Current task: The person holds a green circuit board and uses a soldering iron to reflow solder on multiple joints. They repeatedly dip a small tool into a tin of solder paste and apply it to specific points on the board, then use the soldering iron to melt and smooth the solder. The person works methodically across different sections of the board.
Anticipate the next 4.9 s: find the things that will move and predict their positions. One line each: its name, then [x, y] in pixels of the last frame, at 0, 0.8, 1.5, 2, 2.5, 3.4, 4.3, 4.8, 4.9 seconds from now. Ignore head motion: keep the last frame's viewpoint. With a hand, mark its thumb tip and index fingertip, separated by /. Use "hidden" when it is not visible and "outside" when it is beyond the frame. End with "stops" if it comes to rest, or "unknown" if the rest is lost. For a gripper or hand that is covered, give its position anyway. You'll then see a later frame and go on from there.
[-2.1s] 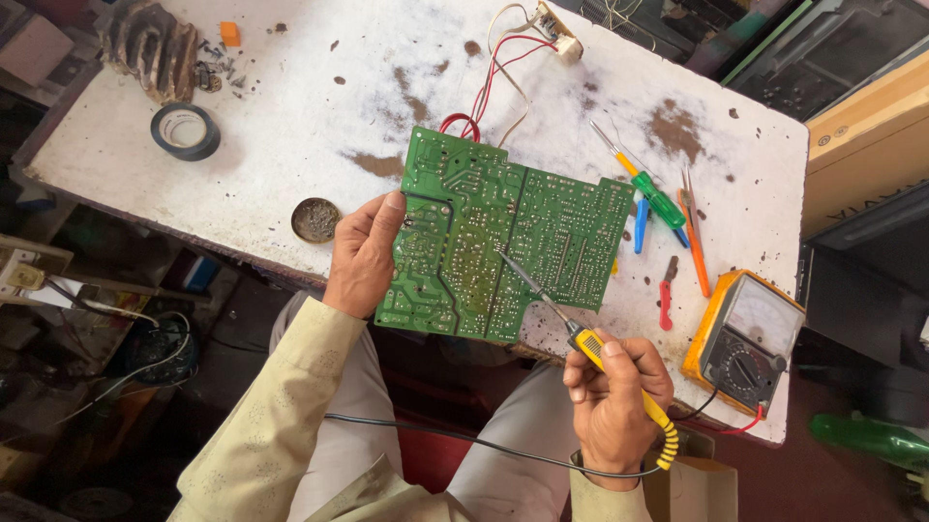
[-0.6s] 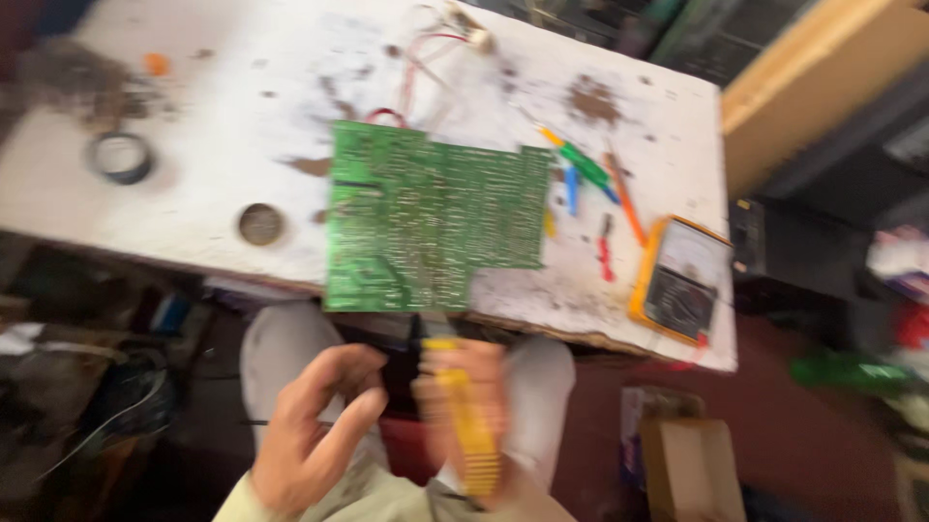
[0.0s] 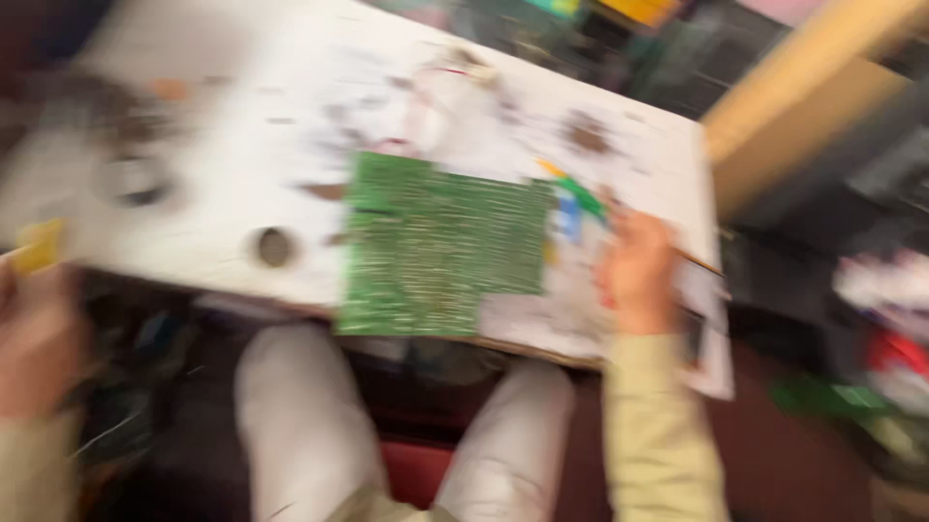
green circuit board: [438, 244] [438, 244] [450, 244] [448, 241] [447, 246] [447, 245] [421, 240] [408, 240] [408, 240]
yellow soldering iron: [39, 246] [63, 203] stops
orange toothbrush: [660, 242] [648, 212] [486, 275] [505, 267] [486, 257] [472, 267] [607, 237] [593, 244] [593, 244]
small yellow screwdriver: [551, 252] [551, 252] [551, 252] [551, 252] [551, 252] [551, 252] [551, 252] [550, 267] [539, 315]
left hand: [68, 270]/[64, 288] [114, 219]/[107, 202] [372, 242]/[366, 209] [368, 241]/[365, 210] [355, 239]/[360, 212] [350, 238]/[357, 211] [331, 234]/[326, 207] [445, 358]/[445, 323] [470, 359]/[466, 311]
right hand: [621, 217]/[623, 233] [644, 223]/[654, 216] [499, 282]/[498, 271] [519, 279]/[514, 267] [496, 274]/[493, 258] [482, 275]/[489, 279] [602, 238]/[612, 228] [553, 283]/[561, 281] [549, 329]/[546, 323]

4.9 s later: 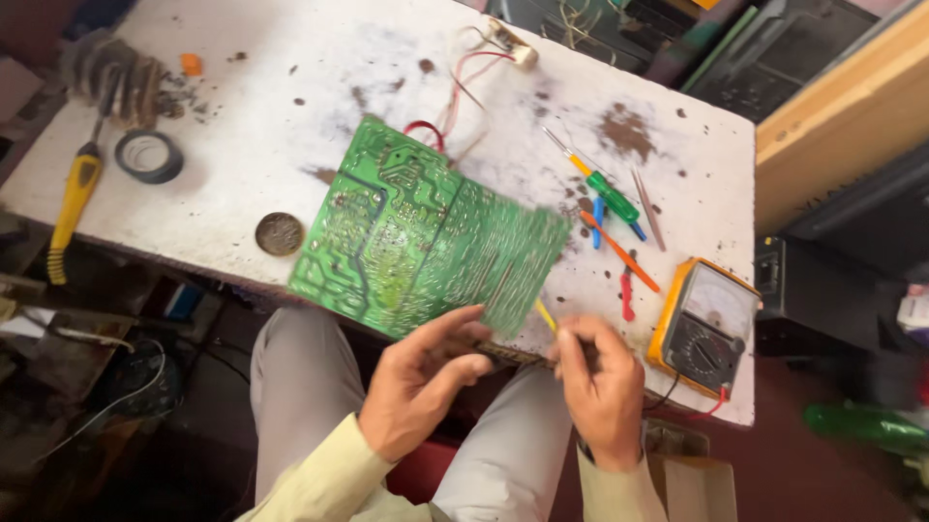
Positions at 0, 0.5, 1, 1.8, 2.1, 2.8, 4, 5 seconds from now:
small yellow screwdriver: [553, 323] [520, 360] [506, 389] [464, 415] [511, 426] [628, 397] [522, 297] [470, 281]
left hand: [477, 362]/[477, 311] [500, 350]/[513, 334] [465, 382]/[470, 383] [437, 402]/[420, 411] [450, 414]/[438, 415] [431, 392]/[435, 401] [339, 357]/[345, 356] [373, 320]/[329, 285]
right hand: [564, 336]/[562, 329] [535, 369]/[526, 366] [518, 399]/[512, 381] [466, 430]/[471, 413] [505, 432]/[503, 417] [641, 402]/[622, 396] [514, 287]/[529, 279] [467, 280]/[460, 268]

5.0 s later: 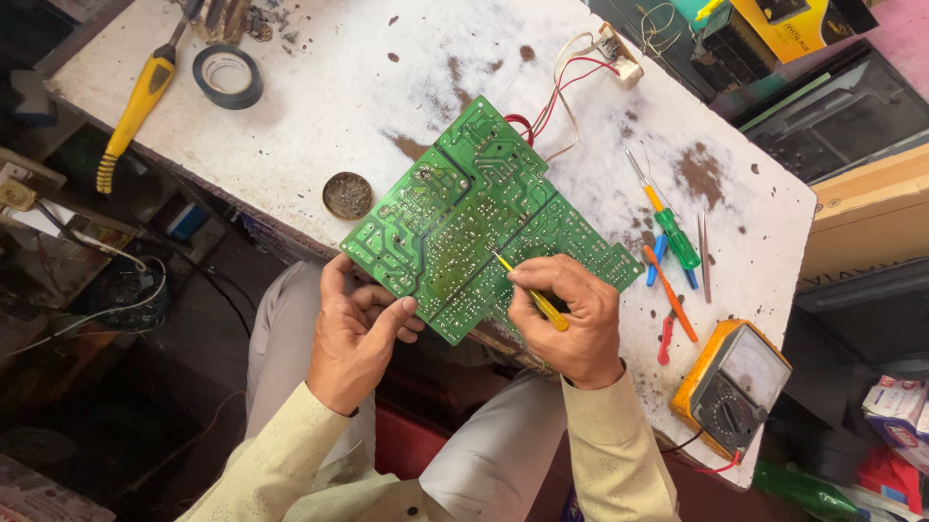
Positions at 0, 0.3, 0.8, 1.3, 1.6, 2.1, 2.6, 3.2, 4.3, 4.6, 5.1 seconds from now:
green circuit board: [486, 229] [487, 230] [487, 231] [487, 232] [487, 232] [487, 232] [490, 232] [490, 231] [501, 235] stops
orange toothbrush: [671, 294] [671, 294] [671, 294] [671, 294] [671, 294] [671, 294] [671, 294] [671, 294] [662, 290] [707, 288] [533, 278]
small yellow screwdriver: [534, 294] [536, 296] [533, 288] [539, 290] [536, 289] [530, 285] [529, 286] [526, 288] [688, 283] [725, 280] [559, 280]
left hand: [407, 301]/[366, 252] [407, 301]/[369, 249] [409, 298]/[369, 247] [410, 299]/[368, 246] [409, 299]/[369, 248] [408, 300]/[370, 250] [404, 299]/[367, 250] [407, 299]/[369, 248] [420, 307]/[379, 263] [427, 307]/[383, 264] [433, 308]/[386, 267]
right hand: [518, 287]/[517, 275] [518, 288]/[520, 278] [518, 283]/[521, 275] [521, 281]/[525, 275] [518, 280]/[521, 272] [514, 278]/[519, 270] [512, 283]/[516, 273] [510, 282]/[515, 273] [668, 292]/[670, 285] [694, 284]/[700, 284] [550, 297]/[544, 281]

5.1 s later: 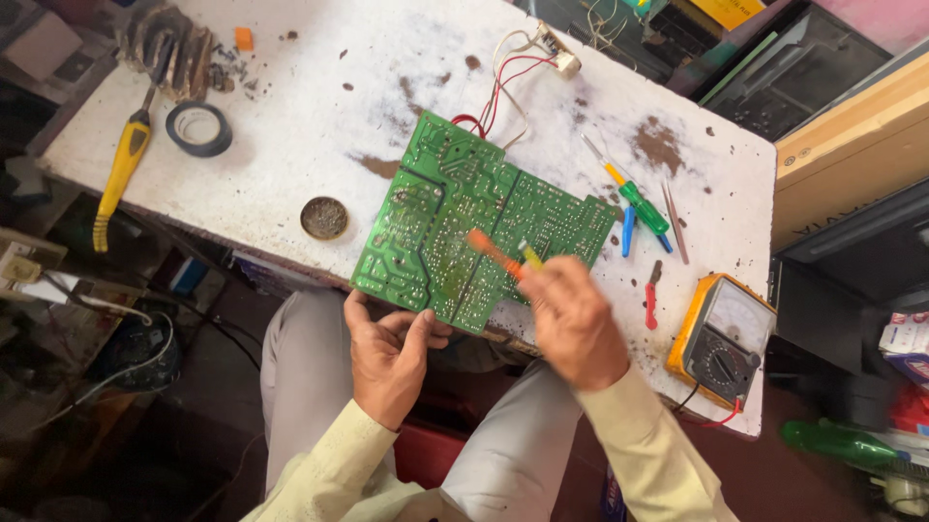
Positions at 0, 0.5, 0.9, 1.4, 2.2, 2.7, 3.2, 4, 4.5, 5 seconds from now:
orange toothbrush: [512, 267] [652, 223] [665, 249] [659, 255] stops
small yellow screwdriver: [539, 265] [675, 228] [695, 249] [625, 297] [608, 324] [598, 333] [412, 289] [389, 282] [392, 279] [397, 274]
small round tin of solder paste: [324, 219] [324, 219] [324, 219] [324, 219] [324, 219] [314, 235] [323, 271] [337, 275] stops
left hand: [426, 314]/[377, 283] [435, 310]/[386, 282] [438, 315]/[390, 286] [393, 325]/[358, 304] [323, 294]/[294, 274] [342, 247]/[301, 212] [356, 283]/[322, 248] [377, 286]/[339, 249] stops
right hand: [533, 283]/[524, 268] [649, 240]/[651, 237] [663, 258]/[676, 247] [633, 294]/[624, 288] [604, 327]/[604, 313] [589, 331]/[593, 315] [405, 295]/[401, 275] [380, 278]/[388, 279] [388, 280]/[387, 270] [391, 274]/[389, 265]

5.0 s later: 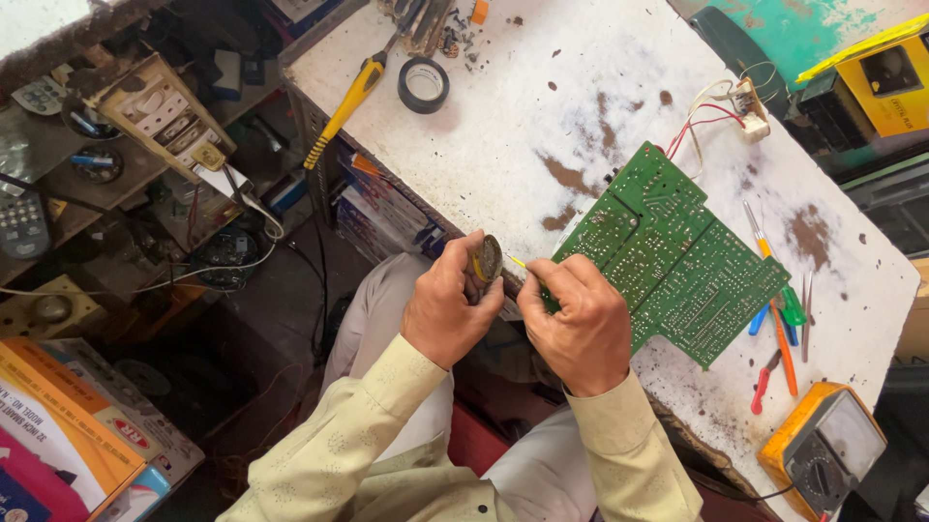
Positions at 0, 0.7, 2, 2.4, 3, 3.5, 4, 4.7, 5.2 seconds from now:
small yellow screwdriver: [537, 277] [682, 364] [668, 349] [658, 354] [643, 367] [650, 362] stops
small round tin of solder paste: [486, 260] [468, 241] [526, 268] stops
left hand: [500, 282]/[479, 234] [469, 259]/[438, 215] [513, 287]/[483, 242] stops
right hand: [530, 274]/[533, 265] [690, 365]/[682, 353] [679, 342]/[673, 336] [659, 345]/[660, 339] [642, 355]/[652, 348] [654, 358]/[650, 349] [656, 352]/[656, 343] [653, 352]/[660, 346] [650, 354]/[662, 348]

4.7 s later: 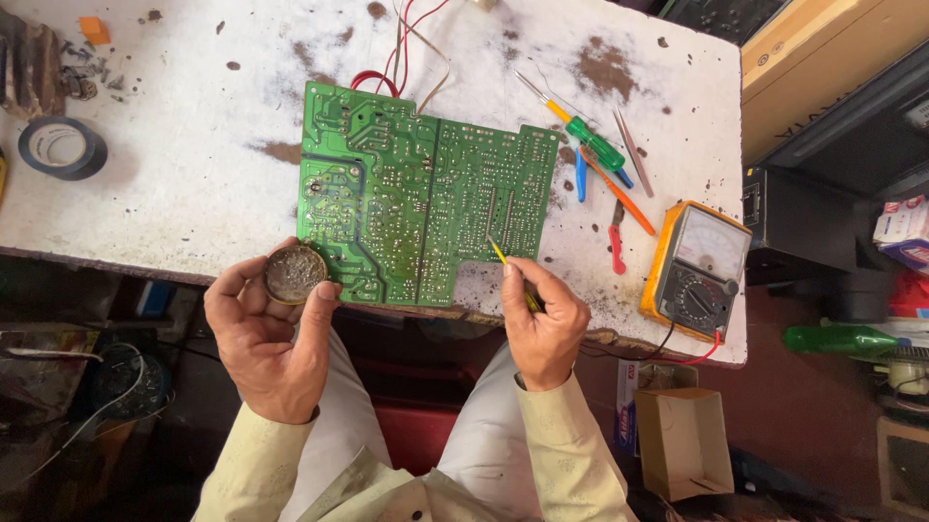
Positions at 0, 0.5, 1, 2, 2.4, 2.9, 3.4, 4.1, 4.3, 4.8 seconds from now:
small yellow screwdriver: [514, 276] [513, 277] [514, 282] [515, 243] [515, 240] [503, 239] [478, 316] [453, 327] [453, 325] [533, 283]
small round tin of solder paste: [296, 274] [296, 274] [298, 275] [297, 275] [298, 276] [299, 277] [374, 292] [404, 310] [404, 313] [384, 309]
left hand: [326, 290]/[261, 262] [327, 292]/[265, 262] [329, 290]/[263, 262] [329, 292]/[264, 262] [330, 294]/[265, 264] [332, 294]/[265, 263] [403, 310]/[355, 277] [425, 326]/[383, 299] [425, 329]/[386, 300] [412, 325]/[365, 296]
right hand: [509, 267]/[514, 258] [506, 271]/[514, 260] [506, 273]/[515, 261] [507, 237]/[516, 229] [508, 238]/[515, 224] [494, 248]/[502, 228] [474, 315]/[474, 299] [444, 322]/[442, 312] [444, 320]/[445, 309] [539, 281]/[525, 275]

